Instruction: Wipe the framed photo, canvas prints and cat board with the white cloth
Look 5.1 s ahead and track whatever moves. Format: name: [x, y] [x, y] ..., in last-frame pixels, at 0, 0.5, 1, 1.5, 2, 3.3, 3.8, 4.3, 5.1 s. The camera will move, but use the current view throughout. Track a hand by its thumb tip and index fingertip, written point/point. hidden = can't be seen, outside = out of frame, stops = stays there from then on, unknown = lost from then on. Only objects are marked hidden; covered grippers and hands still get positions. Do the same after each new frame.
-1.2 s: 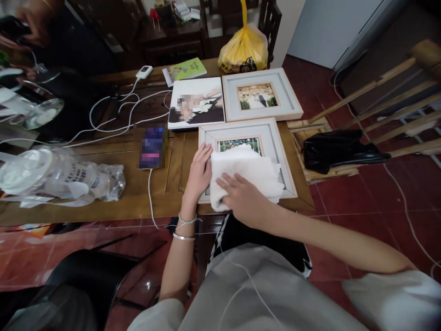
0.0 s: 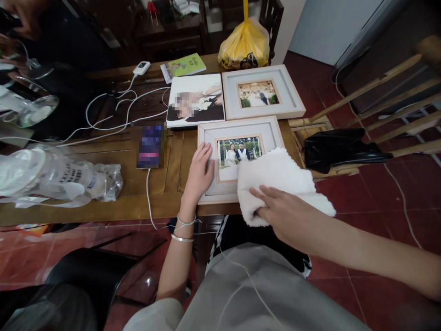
white cloth: [278, 186] [266, 123] [269, 184] [261, 132] [256, 178] [233, 141] [242, 181] [237, 188] [259, 184]
left hand: [213, 160]/[216, 146] [214, 160]/[218, 147] [214, 160]/[218, 147] [214, 160]/[217, 146] [214, 160]/[217, 145] [199, 158]/[204, 136] [210, 156]/[213, 142] [207, 156]/[213, 145] [217, 162]/[219, 150]
right hand: [267, 214]/[256, 212] [257, 145]/[245, 144] [266, 209]/[250, 207] [252, 153]/[243, 156] [251, 198]/[236, 197] [219, 162]/[211, 159] [223, 203]/[222, 203] [214, 213]/[214, 210] [242, 208]/[237, 209]

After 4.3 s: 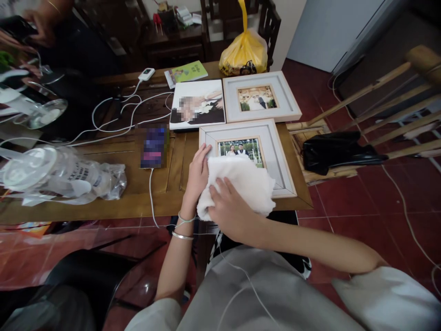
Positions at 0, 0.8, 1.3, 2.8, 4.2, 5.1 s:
white cloth: [236, 187] [258, 184] [306, 177] [300, 183] [282, 178] [275, 184]
left hand: [208, 156]/[214, 146] [217, 162]/[219, 151] [212, 162]/[220, 151] [207, 162]/[218, 151] [214, 162]/[217, 148] [211, 161]/[218, 149]
right hand: [215, 210]/[214, 208] [241, 206]/[237, 207] [300, 201]/[290, 207] [314, 189]/[297, 201] [330, 170]/[315, 185] [270, 210]/[256, 211]

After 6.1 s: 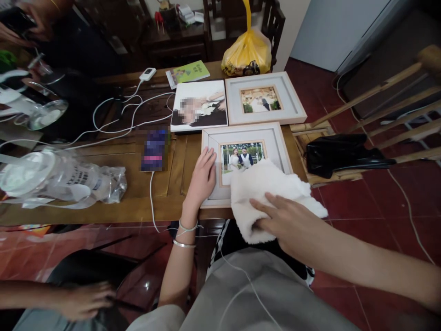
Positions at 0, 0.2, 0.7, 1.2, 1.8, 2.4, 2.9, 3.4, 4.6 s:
white cloth: [271, 198] [267, 158] [269, 165] [259, 146] [255, 193] [238, 140] [287, 184] [247, 145] [288, 186]
left hand: [215, 166]/[220, 153] [215, 166]/[220, 153] [215, 166]/[219, 152] [215, 166]/[220, 152] [215, 165]/[220, 151] [211, 163]/[208, 143] [221, 167]/[221, 152] stops
right hand: [276, 224]/[254, 220] [268, 180]/[246, 175] [264, 189]/[248, 187] [256, 167]/[237, 163] [253, 219]/[232, 216] [225, 159]/[215, 157] [286, 212]/[263, 209] [239, 165]/[227, 162] [284, 217]/[266, 211]

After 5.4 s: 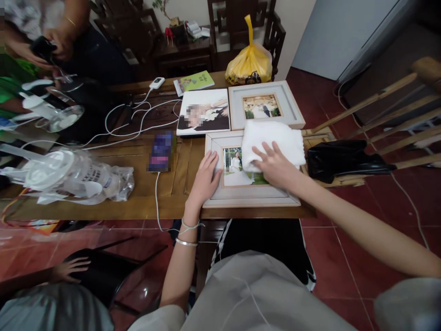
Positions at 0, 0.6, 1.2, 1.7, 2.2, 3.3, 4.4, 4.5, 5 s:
white cloth: [273, 146] [270, 162] [275, 173] [271, 142] [277, 182] [262, 185] [293, 146] [302, 167] [291, 142]
right hand: [266, 166]/[253, 162] [270, 183]/[248, 179] [271, 196]/[253, 193] [269, 164]/[250, 158] [276, 206]/[256, 203] [263, 209]/[243, 207] [288, 165]/[276, 168] [294, 188]/[281, 191] [287, 160]/[270, 156]

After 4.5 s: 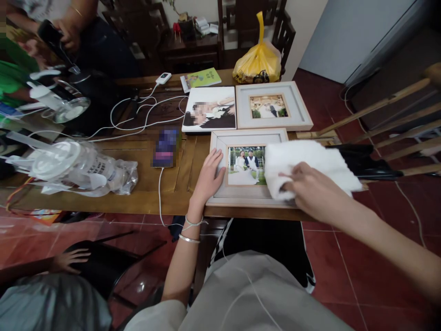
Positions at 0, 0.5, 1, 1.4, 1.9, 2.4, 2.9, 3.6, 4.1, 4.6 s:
white cloth: [308, 169] [298, 143] [288, 188] [245, 164] [249, 143] [258, 188] [252, 148] [282, 137] [288, 193] [272, 131]
left hand: [224, 167]/[227, 153] [224, 168]/[227, 153] [225, 165]/[227, 154] [217, 163]/[219, 145] [220, 163]/[219, 145] [222, 166]/[227, 153] stops
right hand: [299, 189]/[286, 192] [293, 161]/[275, 156] [272, 210]/[263, 210] [231, 182]/[225, 184] [237, 162]/[229, 160] [256, 208]/[238, 207] [246, 168]/[231, 167] [276, 159]/[257, 153] [283, 220]/[262, 217] [267, 154]/[251, 149]

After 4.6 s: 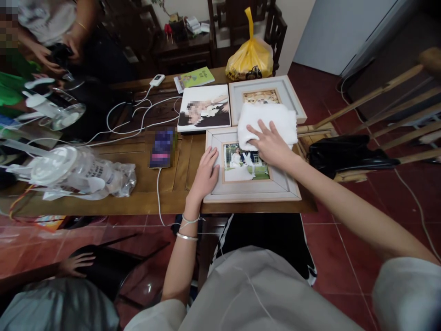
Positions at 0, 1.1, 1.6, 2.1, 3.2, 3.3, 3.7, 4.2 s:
white cloth: [267, 126] [266, 133] [267, 189] [255, 140] [254, 182] [276, 184] [278, 133] [260, 129]
right hand: [263, 149]/[246, 145] [261, 155]/[244, 151] [268, 211]/[247, 213] [251, 161]/[233, 160] [261, 202]/[241, 207] [279, 206]/[258, 209] [268, 152]/[251, 145] [256, 146]/[240, 146]

